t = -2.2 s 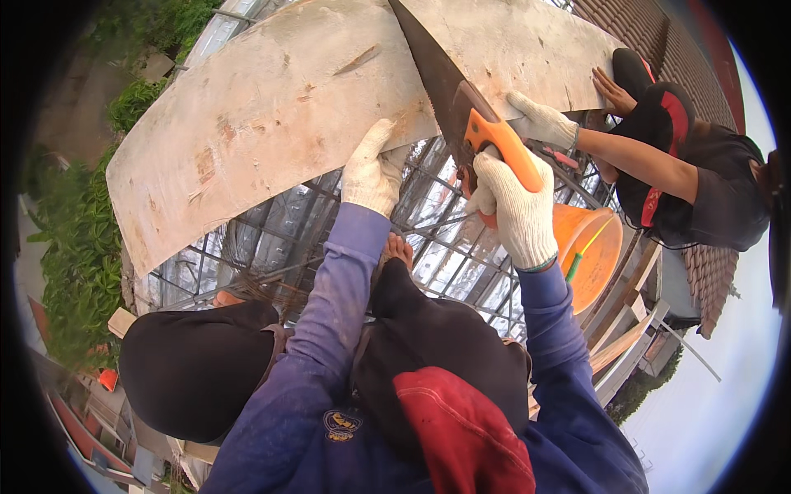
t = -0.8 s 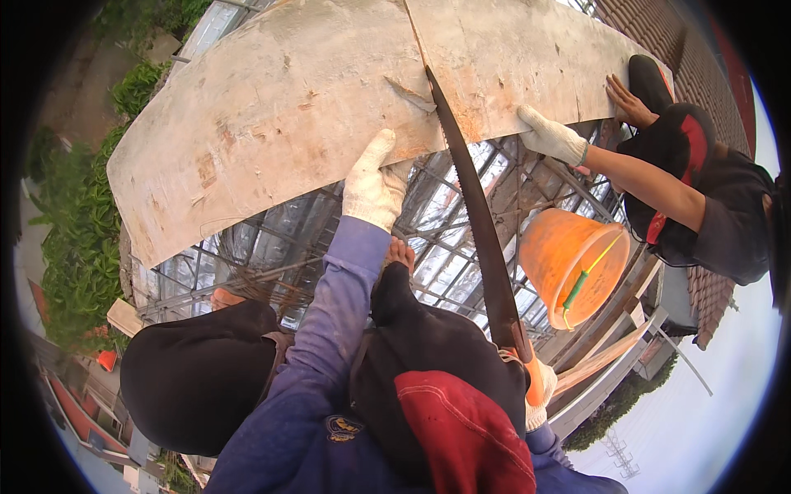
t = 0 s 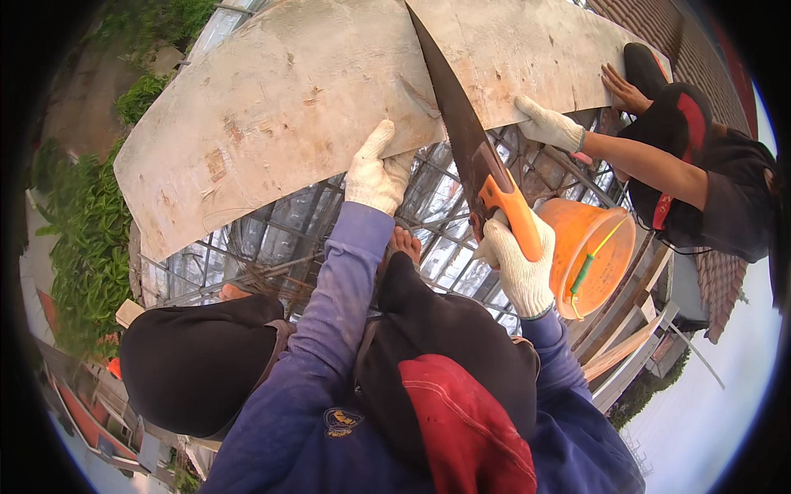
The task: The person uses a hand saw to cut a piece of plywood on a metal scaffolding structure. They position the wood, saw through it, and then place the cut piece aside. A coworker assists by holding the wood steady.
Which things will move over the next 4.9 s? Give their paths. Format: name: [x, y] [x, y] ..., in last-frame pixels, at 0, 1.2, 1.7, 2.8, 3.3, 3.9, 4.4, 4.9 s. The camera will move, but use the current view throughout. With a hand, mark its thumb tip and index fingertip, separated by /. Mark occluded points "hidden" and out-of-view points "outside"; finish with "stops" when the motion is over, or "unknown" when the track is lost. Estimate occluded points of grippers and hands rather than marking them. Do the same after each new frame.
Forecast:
hand saw with orange handle: [471, 148] [486, 230] [482, 221] [502, 182] [480, 192] [480, 199] [493, 220] [493, 220]
shorter plywood piece: [274, 120] [265, 123] [262, 125] [246, 125] [252, 135] [239, 139] [244, 131] [214, 84]
left hand: [387, 125]/[389, 115] [381, 123]/[384, 115] [384, 126]/[376, 118] [335, 113]/[335, 101] [355, 139]/[358, 133] [298, 153]/[308, 144] [276, 182]/[296, 170] [100, 246]/[130, 194]
right hand: [489, 229]/[489, 225] [503, 324]/[506, 310] [494, 310]/[498, 290] [511, 318]/[510, 298] [500, 311]/[503, 306] [482, 243]/[483, 242] [335, 84]/[318, 92] [405, 104]/[370, 93]

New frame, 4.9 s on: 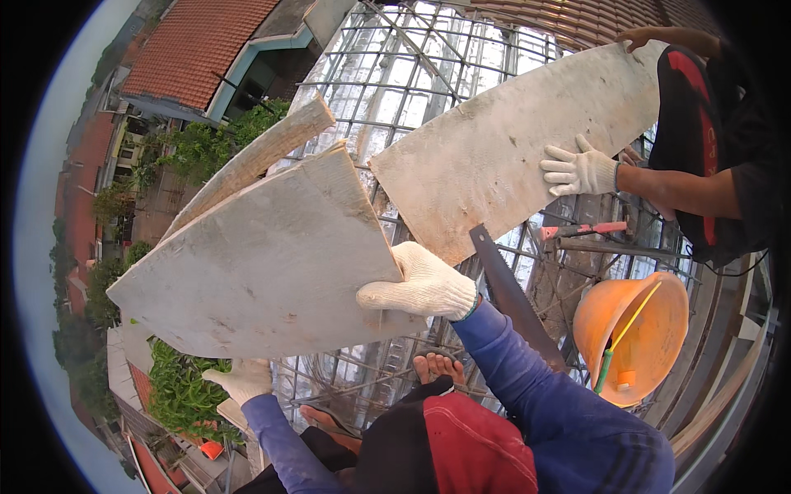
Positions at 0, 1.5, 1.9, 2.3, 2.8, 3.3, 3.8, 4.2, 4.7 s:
shorter plywood piece: [272, 266] [658, 408] hidden outside [588, 445] [587, 441] [593, 427] stops
left hand: [206, 363]/[228, 331] [388, 136]/[405, 131] [372, 139]/[387, 135] [386, 154]/[390, 151] [322, 149]/[323, 161] [317, 188]/[318, 168] [291, 211]/[296, 178] [309, 218]/[318, 184] [339, 231]/[352, 200]
right hand: [360, 297]/[351, 285] outside/[655, 482] unknown

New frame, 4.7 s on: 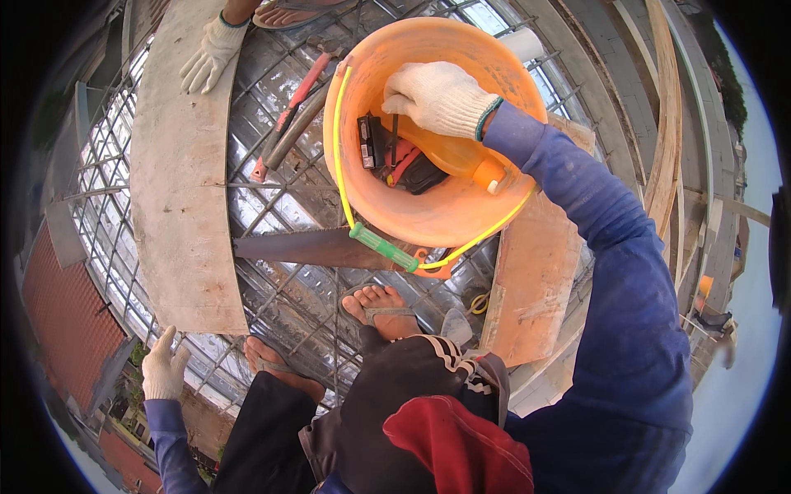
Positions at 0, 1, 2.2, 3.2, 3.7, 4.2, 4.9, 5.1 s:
short white PVC pipe: [523, 46] [523, 46] [523, 46] [523, 46] [286, 67] [178, 192] [190, 194] [192, 193]
dark pencil: [394, 133] hidden [362, 148] [384, 228] [226, 240] [128, 251] [135, 266] [136, 267]
left hand: [183, 356]/[170, 330] [198, 356]/[184, 336] [308, 438]/[303, 433] [183, 331]/[178, 320] [149, 301]/[155, 292] [156, 308]/[163, 296] [156, 314]/[162, 301] [170, 290]/[165, 292]
right hand: [396, 94]/[401, 91] [554, 103]/[563, 96] [252, 172]/[269, 160] [323, 248]/[316, 240] [186, 149]/[161, 101] [127, 290]/[100, 273] [132, 303]/[103, 288] [132, 305]/[103, 289]

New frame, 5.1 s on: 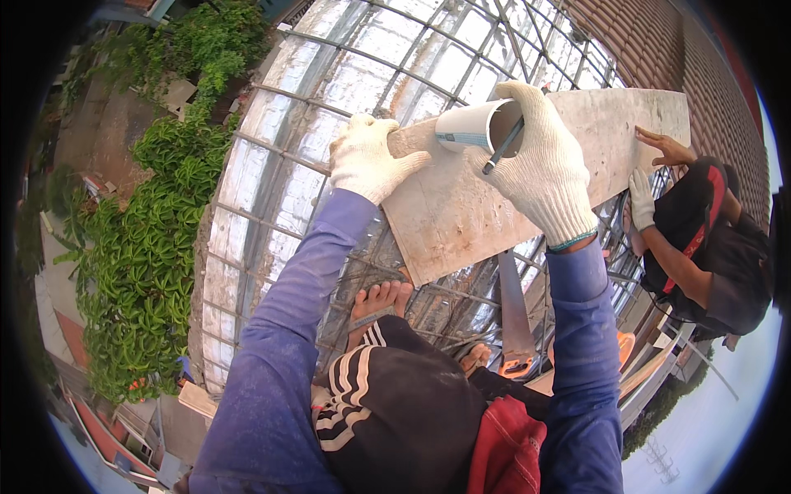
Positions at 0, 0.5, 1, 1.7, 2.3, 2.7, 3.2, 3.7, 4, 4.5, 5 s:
short white PVC pipe: [477, 127] [480, 132] [471, 131] [479, 152] [472, 143] [484, 131] [476, 148] [486, 142] stops
dark pencil: [504, 144] [514, 154] [503, 145] [508, 159] [501, 155] [487, 133] [493, 156] [576, 204] [465, 226] [426, 193] [423, 182]
left hand: [412, 150]/[389, 129] [400, 130]/[390, 126] [377, 105]/[391, 121] [455, 160]/[448, 115] [457, 150]/[450, 123] [423, 115]/[412, 82] [531, 116]/[510, 108] [533, 122]/[537, 109] [521, 107]/[524, 97] [522, 100]/[523, 85] [524, 104]/[527, 84]
right hand: [478, 152]/[504, 91] [485, 164]/[512, 100] [483, 164]/[491, 97] [482, 170]/[496, 113] [485, 162]/[495, 108] [472, 147]/[490, 98] [466, 149]/[498, 87] [552, 174]/[542, 163] [455, 203]/[451, 187] [421, 177]/[415, 159] [412, 155]/[411, 143]

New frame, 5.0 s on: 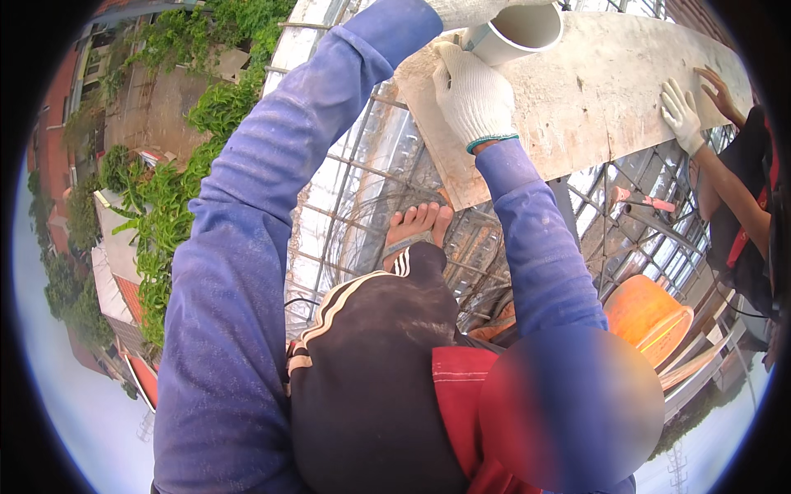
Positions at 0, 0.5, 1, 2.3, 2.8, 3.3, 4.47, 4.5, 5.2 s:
short white PVC pipe: [513, 33] [513, 34] [500, 37] [432, 39] [463, 36] [537, 59] [502, 50] [498, 51] [418, 68]
dark pencil: [458, 94] [458, 84] [502, 113] [506, 67] [473, 120] [451, 94] [519, 124] [530, 123] [473, 20]
left hand: outside outside outside outside outside [559, 11]/[557, 10] outside/[560, 1] outside [499, 5]/outside
right hand: [443, 68]/[442, 57] [446, 71]/[446, 61] [495, 93]/[491, 79] [520, 53]/[511, 44] [485, 96]/[486, 82] [437, 66]/[450, 65] [509, 93]/[509, 75] [517, 89]/[517, 73] [498, 6]/[498, 24]

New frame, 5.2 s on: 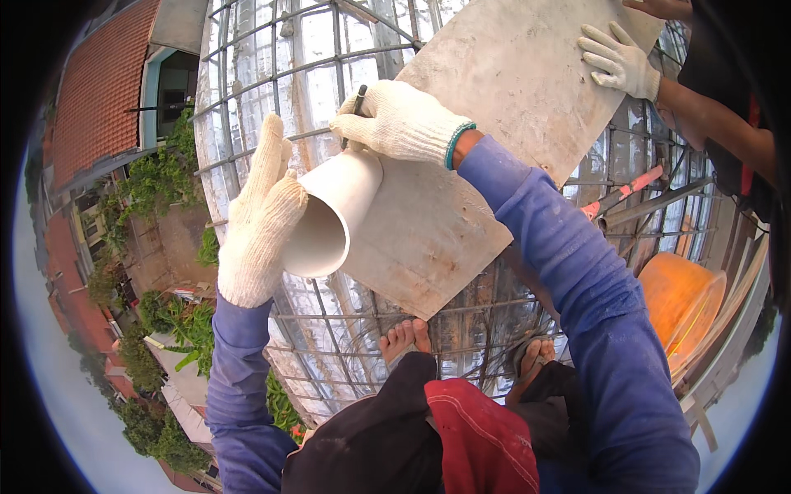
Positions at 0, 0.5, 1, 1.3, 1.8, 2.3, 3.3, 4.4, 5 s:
longer plywood piece: [507, 105] [507, 105] [507, 105] [507, 105] [507, 105] [503, 92] [547, 93] [542, 107] [533, 109]
short white PVC pipe: [328, 212] [324, 214] [369, 320] [474, 333] [731, 377] [700, 332] [702, 354] stops
dark pencil: [355, 111] [428, 163] hidden hidden hidden [698, 354] [653, 312] stops
yellow and black tape measure: hidden hidden hidden hidden hidden [568, 380] [568, 380] [568, 380] [593, 440]
left hand: [304, 184]/[272, 125] [324, 214]/[321, 143] [305, 323]/[318, 289] [373, 325]/[394, 282] [307, 189]/[277, 167] [304, 202]/[294, 177] [284, 224]/[244, 194] [293, 230]/[238, 200] [287, 237]/[246, 205]
right hand: [337, 125]/[360, 130] [409, 170]/[405, 162] [425, 255]/[433, 221] [536, 313]/[536, 277] [727, 424]/[733, 407] [705, 359]/[714, 358] [590, 381]/[608, 380] [524, 402]/[529, 398] [592, 424]/[582, 437]

